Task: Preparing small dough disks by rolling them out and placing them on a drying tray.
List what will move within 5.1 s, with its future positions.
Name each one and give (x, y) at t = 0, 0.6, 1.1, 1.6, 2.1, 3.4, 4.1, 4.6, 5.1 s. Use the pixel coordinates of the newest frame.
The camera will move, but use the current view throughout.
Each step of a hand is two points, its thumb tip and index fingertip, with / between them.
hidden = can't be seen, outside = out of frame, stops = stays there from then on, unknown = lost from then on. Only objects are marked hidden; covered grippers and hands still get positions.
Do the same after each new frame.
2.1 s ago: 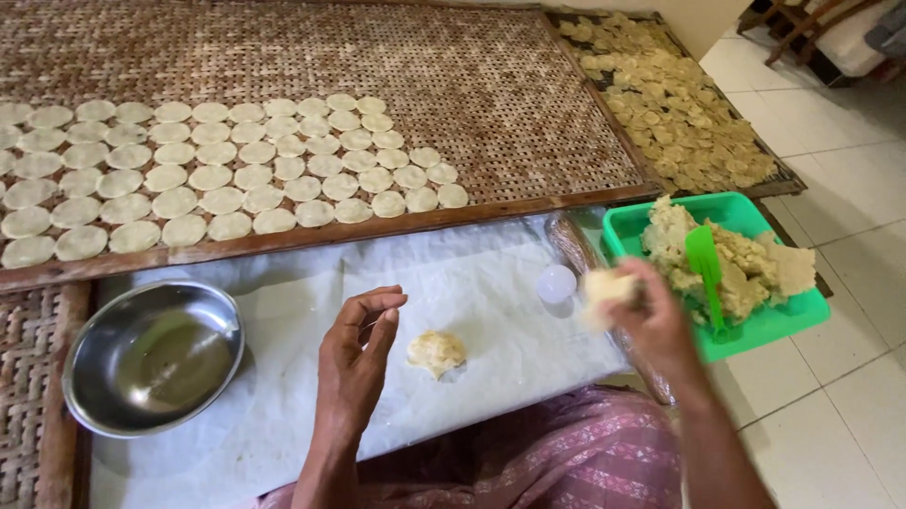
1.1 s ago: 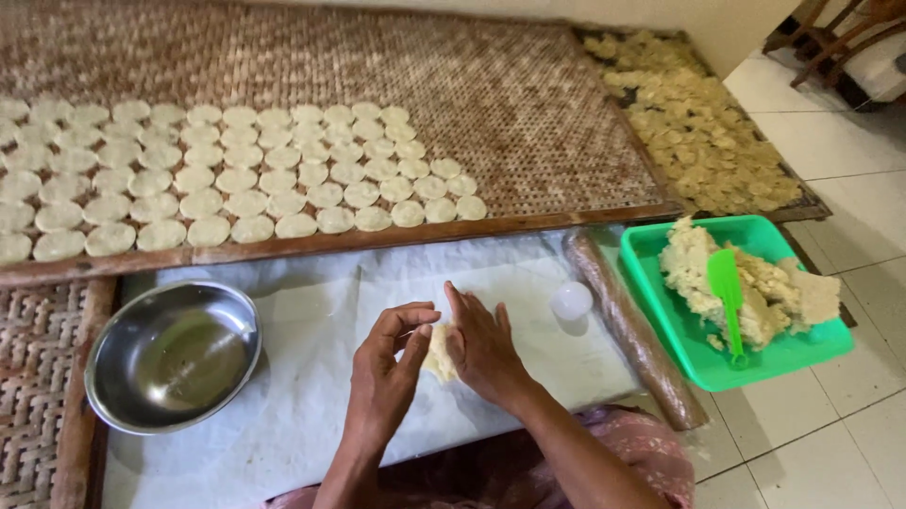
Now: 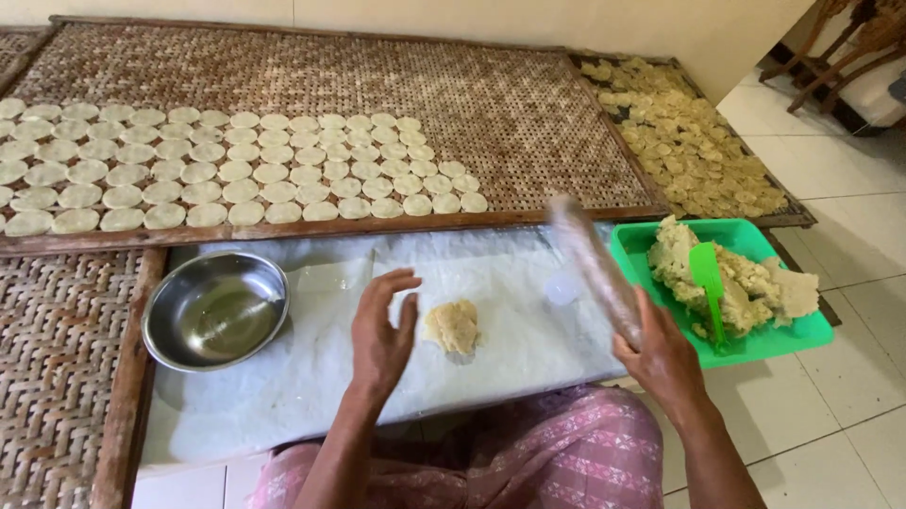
plastic-wrapped wooden rolling pin: (606, 287) (466, 301) (468, 312) (469, 327) (458, 301) (475, 397) (430, 308) (421, 314) (422, 308)
pale yellow dough lump: (453, 327) (453, 327) (456, 301) (455, 310) (452, 297) (452, 336) (446, 333) stops
left hand: (416, 299)/(417, 283) (430, 277)/(424, 234) (424, 311)/(411, 272) (425, 311)/(409, 269) (415, 292)/(414, 246) (431, 408)/(422, 345) (403, 329)/(402, 291) (416, 319)/(391, 278) (408, 298)/(403, 254)
right hand: (612, 343)/(635, 285) (490, 320)/(480, 275) (486, 297)/(481, 270) (485, 308)/(483, 273) (472, 287)/(470, 255) (501, 407)/(492, 346) (471, 343)/(462, 294) (459, 335)/(457, 289) (459, 295)/(463, 257)

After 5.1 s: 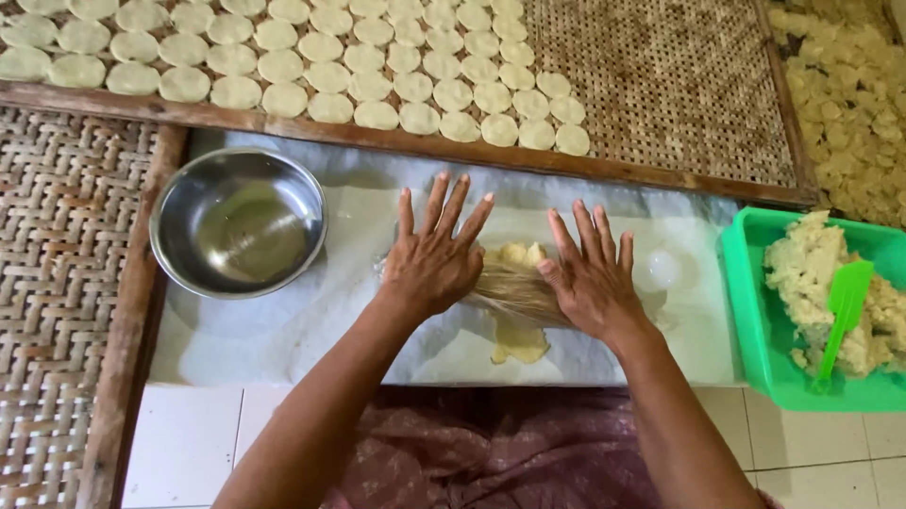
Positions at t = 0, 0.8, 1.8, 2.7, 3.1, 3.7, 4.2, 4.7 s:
plastic-wrapped wooden rolling pin: (512, 291) (505, 308) (517, 361) (516, 283) (517, 291) (512, 286) (520, 314) (525, 331)
pale yellow dough lump: (517, 311) (516, 285) (525, 303) (517, 313) (515, 316) (511, 309) (522, 291) (522, 297)
left hand: (480, 253)/(486, 198) (468, 282)/(450, 232) (481, 384)/(458, 309) (447, 312)/(460, 263) (504, 280)/(479, 220) (480, 269)/(477, 209) (494, 297)/(474, 248) (502, 319)/(482, 268)
right hand: (543, 265)/(554, 216) (532, 290)/(548, 231) (542, 371)/(567, 304) (582, 300)/(568, 249) (554, 264)/(556, 217) (560, 242)/(556, 194) (579, 274)/(576, 233) (592, 306)/(595, 267)

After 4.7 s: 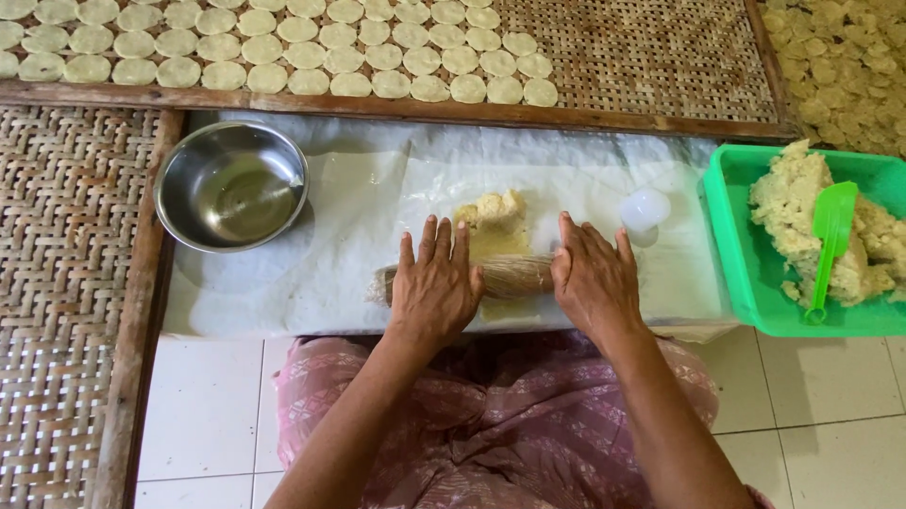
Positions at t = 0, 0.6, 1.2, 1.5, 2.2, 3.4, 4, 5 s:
plastic-wrapped wooden rolling pin: (503, 279) (508, 309) (496, 244) (491, 249) (483, 278) (480, 282) (500, 245) (481, 310)
pale yellow dough lump: (497, 246) (496, 259) (491, 269) (491, 271) (484, 251) (472, 258) (481, 284) (485, 256)
left hand: (478, 266)/(458, 222) (477, 311)/(463, 253) (468, 197)/(472, 133) (460, 215)/(465, 155) (449, 251)/(428, 210) (434, 314)/(425, 258) (438, 288)/(420, 232) (475, 329)/(456, 244)
right hand: (565, 250)/(569, 215) (561, 304)/(581, 259) (542, 208)/(551, 162) (533, 219)/(542, 171) (527, 248)/(533, 212) (533, 326)/(548, 300) (488, 319)/(498, 306) (538, 286)/(532, 250)

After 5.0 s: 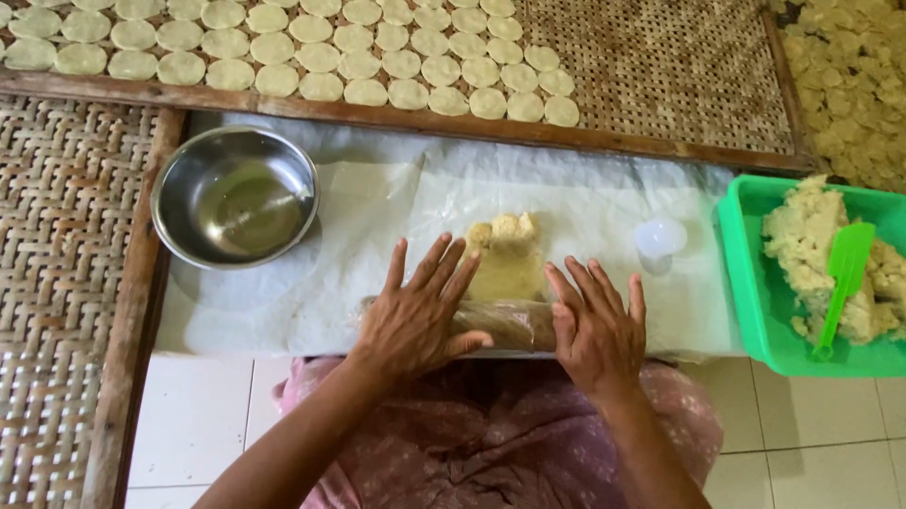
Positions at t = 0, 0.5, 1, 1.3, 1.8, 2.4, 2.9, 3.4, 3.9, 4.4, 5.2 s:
plastic-wrapped wooden rolling pin: (498, 324) (500, 288) (499, 315) (505, 331) (506, 253) (492, 248) (496, 254) (502, 256) (513, 282) (508, 299) (513, 318)
left hand: (492, 344)/(473, 254) (476, 253)/(468, 195) (476, 300)/(456, 247) (487, 339)/(466, 269) (457, 284)/(452, 243) (473, 277)/(448, 227) (477, 263)/(454, 207) (483, 246)/(455, 202) (493, 289)/(462, 245) (495, 313)/(468, 259) (465, 341)/(478, 289)
right hand: (558, 301)/(551, 264) (546, 249)/(547, 208) (567, 297)/(564, 252) (566, 320)/(577, 270) (551, 284)/(552, 231) (525, 262)/(539, 210) (540, 239)/(539, 205) (535, 199)/(529, 164) (564, 238)/(553, 188) (572, 259)/(568, 205) (568, 322)/(580, 273)

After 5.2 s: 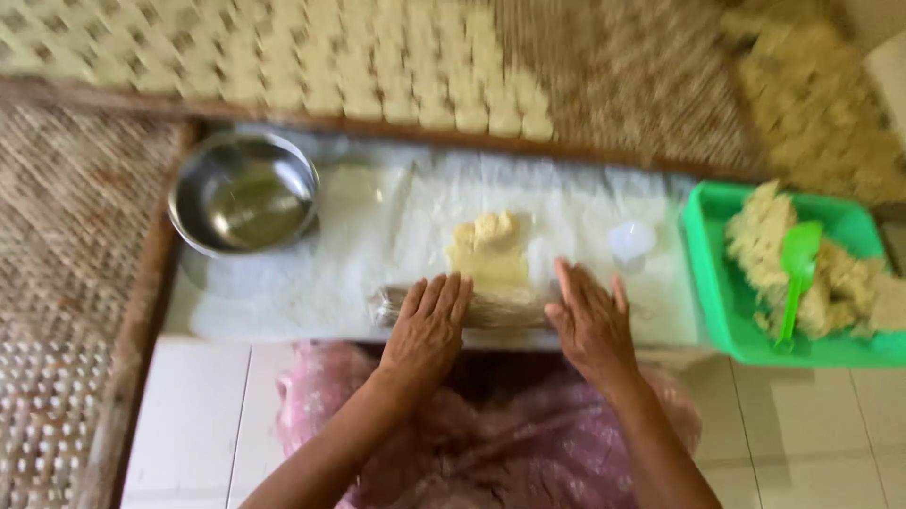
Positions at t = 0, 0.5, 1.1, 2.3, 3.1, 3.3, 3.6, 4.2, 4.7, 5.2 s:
plastic-wrapped wooden rolling pin: (498, 307) (493, 294) (478, 273) (473, 256) (494, 250) (500, 208) (488, 209) (474, 217) (468, 212) (462, 221)
left hand: (452, 331)/(464, 279) (427, 306)/(443, 252) (453, 257)/(444, 190) (428, 231)/(417, 181) (442, 263)/(439, 217) (456, 223)/(453, 178) (437, 222)/(441, 175) (457, 188)/(444, 129) (438, 176)/(440, 121) (432, 193)/(425, 143)
right hand: (552, 309)/(563, 261) (535, 331)/(543, 275) (536, 254)/(531, 225) (518, 235)/(534, 193) (533, 290)/(542, 237) (535, 252)/(546, 197) (523, 243)/(525, 188) (505, 228)/(517, 181) (504, 195)/(512, 153) (503, 205)/(514, 166)

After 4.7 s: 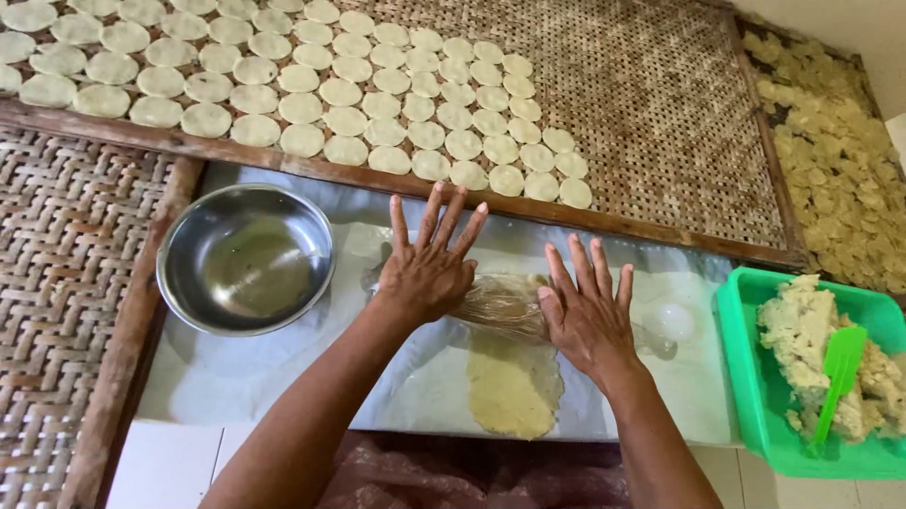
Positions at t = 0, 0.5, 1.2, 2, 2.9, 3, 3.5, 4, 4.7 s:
plastic-wrapped wooden rolling pin: (503, 305) (496, 316) (486, 311) (494, 325) (484, 345) (484, 348) (479, 353) (468, 361) (501, 340)
pale yellow dough lump: (511, 362) (514, 359) (513, 360) (513, 360) (511, 342) (511, 344) (509, 330) (504, 328) (515, 370)
left hand: (474, 264)/(481, 206) (468, 286)/(465, 231) (475, 256)/(477, 192) (457, 290)/(473, 229) (446, 313)/(439, 263) (444, 318)/(435, 267) (439, 329)/(428, 279) (430, 349)/(420, 306) (454, 374)/(440, 321)
right hand: (543, 291)/(553, 245) (541, 302)/(554, 258) (550, 271)/(558, 232) (551, 300)/(553, 253) (551, 329)/(556, 285) (550, 332)/(556, 287) (547, 345)/(556, 297) (540, 362)/(552, 313) (555, 376)/(552, 321)

